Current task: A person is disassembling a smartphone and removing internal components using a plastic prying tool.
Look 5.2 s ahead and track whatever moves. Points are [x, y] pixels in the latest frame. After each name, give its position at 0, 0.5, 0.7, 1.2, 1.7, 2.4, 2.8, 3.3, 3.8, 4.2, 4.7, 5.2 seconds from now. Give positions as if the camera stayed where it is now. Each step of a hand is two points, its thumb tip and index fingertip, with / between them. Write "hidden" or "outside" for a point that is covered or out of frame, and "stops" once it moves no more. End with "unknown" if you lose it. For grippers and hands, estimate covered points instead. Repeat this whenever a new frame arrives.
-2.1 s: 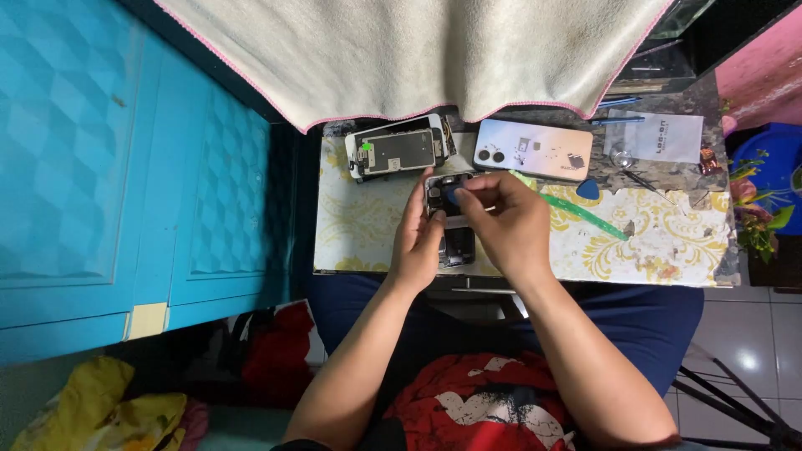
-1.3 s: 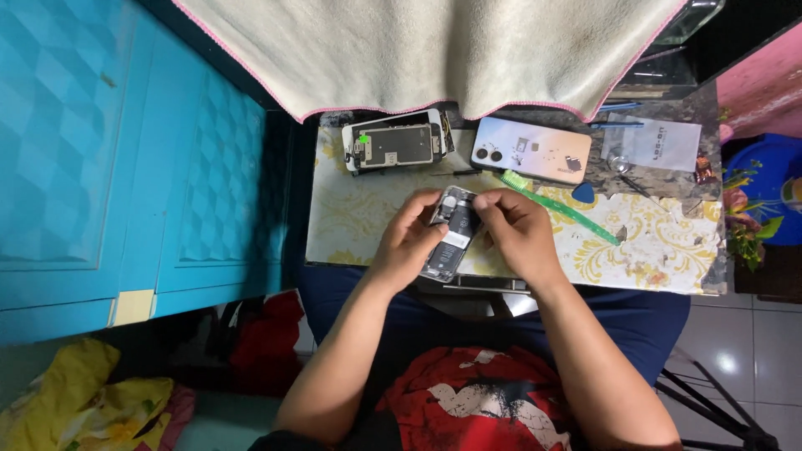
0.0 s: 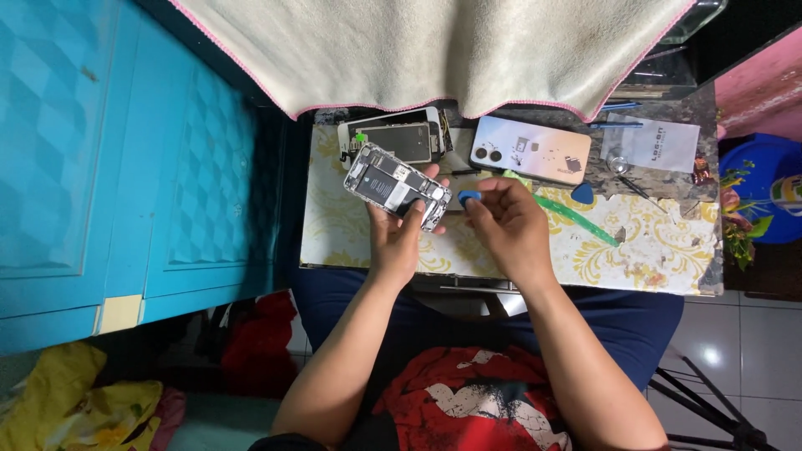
blue plastic prying pick: [469, 198] [446, 191] [441, 195] [449, 190] [444, 206] [449, 209] [435, 212] [454, 218] [451, 221] [437, 218] [424, 225] [434, 219]
left hand: [422, 203]/[393, 170] [426, 201]/[396, 167] [433, 200]/[403, 166] [433, 195]/[415, 184] [403, 194]/[419, 191] [408, 205]/[412, 159] [413, 204]/[432, 172] [417, 215]/[421, 161] [421, 213]/[413, 161] [423, 217]/[416, 166] [416, 208]/[410, 164] [419, 208]/[414, 162]
right hand: [472, 206]/[478, 190] [448, 195]/[453, 185] [450, 200]/[452, 194] [454, 196]/[462, 189] [447, 212]/[457, 204] [455, 216]/[463, 210] [443, 214]/[442, 215] [472, 219]/[465, 215] [459, 226]/[462, 224] [443, 223]/[450, 220] [434, 233]/[430, 228] [438, 226]/[439, 218]

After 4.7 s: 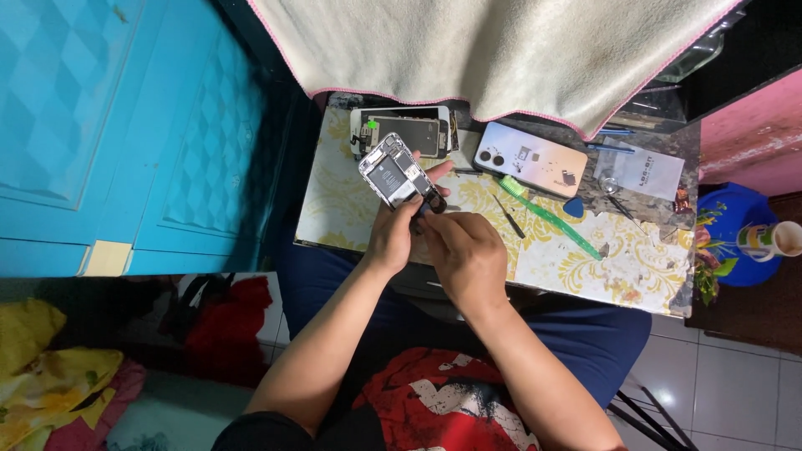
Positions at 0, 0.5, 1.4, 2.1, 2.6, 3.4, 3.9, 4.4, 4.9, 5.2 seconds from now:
opened phone body with exposed battery: [401, 182] [402, 181] [399, 179] [400, 180] [400, 179] [391, 168] [405, 173] [414, 175] [416, 170] [416, 168]
blue plastic prying pick: [424, 213] [434, 208] [454, 199] [463, 203] [469, 206] [451, 217] [464, 216] [453, 191] [448, 193] [441, 196]
left hand: [418, 197]/[417, 155] [422, 196]/[421, 153] [436, 192]/[423, 160] [441, 193]/[434, 172] [400, 176]/[416, 157] [354, 170]/[403, 140] [370, 179]/[412, 146] [397, 185]/[428, 160] [402, 189]/[435, 170] [405, 185]/[437, 170]
right hand: [432, 222]/[430, 216] [437, 215]/[439, 208] [458, 206]/[464, 201] [443, 207]/[450, 201] [466, 211]/[470, 209] [453, 224]/[459, 216] [462, 222]/[467, 219] [461, 199]/[464, 199] [454, 208]/[456, 198] [444, 206]/[449, 200]

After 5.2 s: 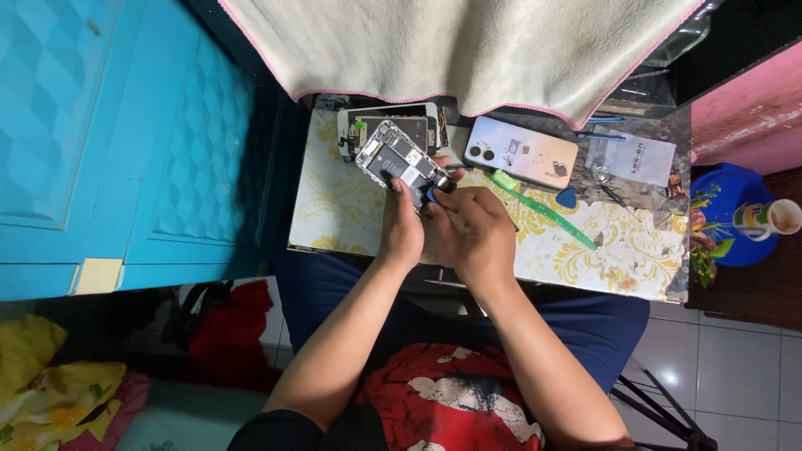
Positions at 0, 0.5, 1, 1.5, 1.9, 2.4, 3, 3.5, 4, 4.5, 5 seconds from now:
opened phone body with exposed battery: [405, 167] [413, 175] [422, 178] [427, 178] [425, 180] [427, 181] [428, 185] [430, 184] [431, 183] [436, 187] [429, 184]
blue plastic prying pick: [431, 194] [475, 193] [480, 197] [461, 170] [455, 169] [457, 166] [459, 171] [461, 162] [453, 152] [461, 152] [468, 154]
left hand: [395, 185]/[427, 167] [390, 176]/[430, 167] [444, 185]/[445, 179] [450, 187]/[445, 181] [449, 188]/[445, 189] [448, 185]/[443, 184] [448, 187]/[444, 183] [455, 186]/[454, 188] [447, 185]/[450, 183] [453, 190]/[453, 191] [447, 187]/[444, 179]
right hand: [435, 204]/[439, 198] [484, 198]/[483, 193] [493, 196]/[490, 186] [463, 174]/[473, 176] [458, 175]/[466, 174] [463, 170]/[468, 168] [462, 173]/[468, 170] [464, 165]/[475, 163] [456, 154]/[467, 156] [466, 150]/[471, 152] [474, 152]/[482, 152]

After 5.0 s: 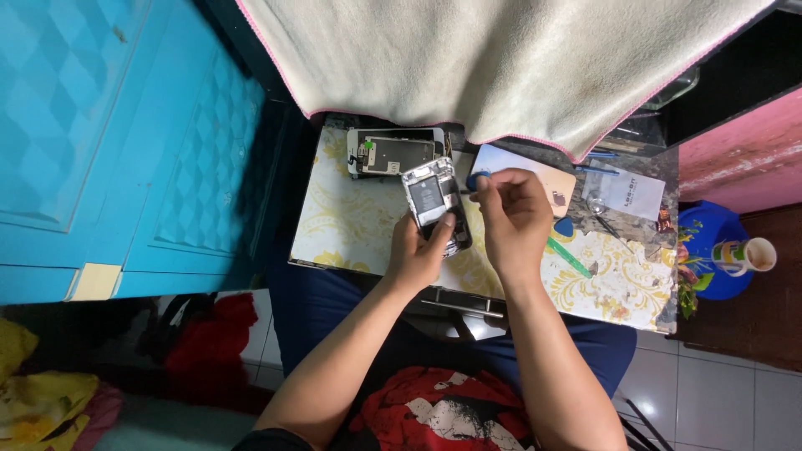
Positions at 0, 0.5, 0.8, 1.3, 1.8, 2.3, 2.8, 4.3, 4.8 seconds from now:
opened phone body with exposed battery: [436, 207] [448, 221] [464, 214] [459, 199] [412, 213] [409, 214] [393, 211] [404, 205] [403, 204]
blue plastic prying pick: [476, 180] hidden hidden hidden hidden hidden [460, 228] [438, 241] [436, 243]
left hand: [455, 211]/[450, 203] [462, 224]/[455, 217] [434, 213]/[430, 190] [445, 235]/[418, 188] [408, 211]/[406, 176] [429, 226]/[439, 189] [411, 209]/[419, 186] [395, 204]/[416, 173] [385, 206]/[419, 174]
right hand: [482, 179]/[490, 179] [480, 212]/[461, 218] [493, 208]/[483, 217] [479, 207]/[473, 211] [454, 226]/[441, 234] [456, 231]/[439, 237] [461, 234]/[465, 223] [448, 254]/[437, 257] [445, 255]/[440, 259]

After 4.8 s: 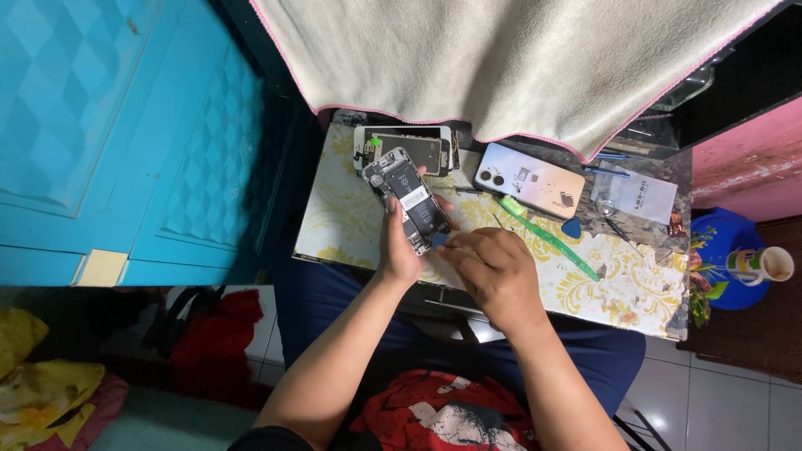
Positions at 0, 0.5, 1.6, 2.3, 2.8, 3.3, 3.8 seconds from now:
blue plastic prying pick: [439, 238] [436, 241] hidden [444, 229] [450, 225] [454, 225] [469, 218]
left hand: [389, 200]/[424, 169] [382, 200]/[426, 172] [380, 204]/[430, 173] [390, 203]/[422, 178] [392, 199]/[423, 178] [392, 202]/[419, 179] [390, 200]/[410, 180]
right hand: [448, 250]/[443, 254] [442, 254]/[438, 258] [462, 229]/[451, 237] [453, 223]/[448, 225] [457, 224]/[457, 220] [458, 219]/[451, 213] [480, 213]/[472, 206]

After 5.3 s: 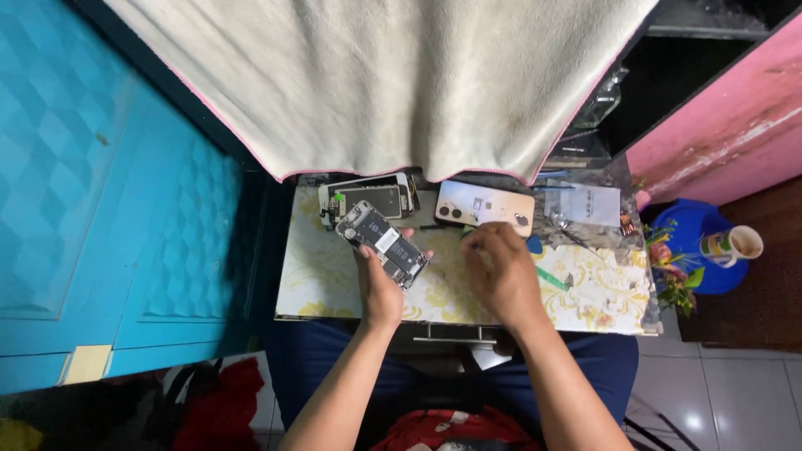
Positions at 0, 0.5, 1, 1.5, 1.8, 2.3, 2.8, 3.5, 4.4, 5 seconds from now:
opened phone body with exposed battery: [382, 244] [381, 248] [382, 245] [381, 246] [380, 247] [380, 247] [378, 248] [371, 247] [427, 269] [417, 268]
left hand: [373, 236]/[378, 224] [375, 240]/[387, 227] [367, 242]/[385, 225] [363, 245]/[386, 224] [361, 247]/[387, 225] [357, 250]/[387, 226] [353, 256]/[376, 230] [364, 247]/[371, 217] [403, 246]/[442, 239] [419, 253]/[427, 222]
right hand: [467, 251]/[462, 246] [475, 203]/[479, 207] [466, 195]/[467, 198] [463, 196]/[464, 200] [461, 193]/[466, 199] [466, 192]/[471, 197] [458, 251]/[464, 233] [420, 263]/[414, 267] [451, 242]/[450, 244] [445, 241]/[446, 237]

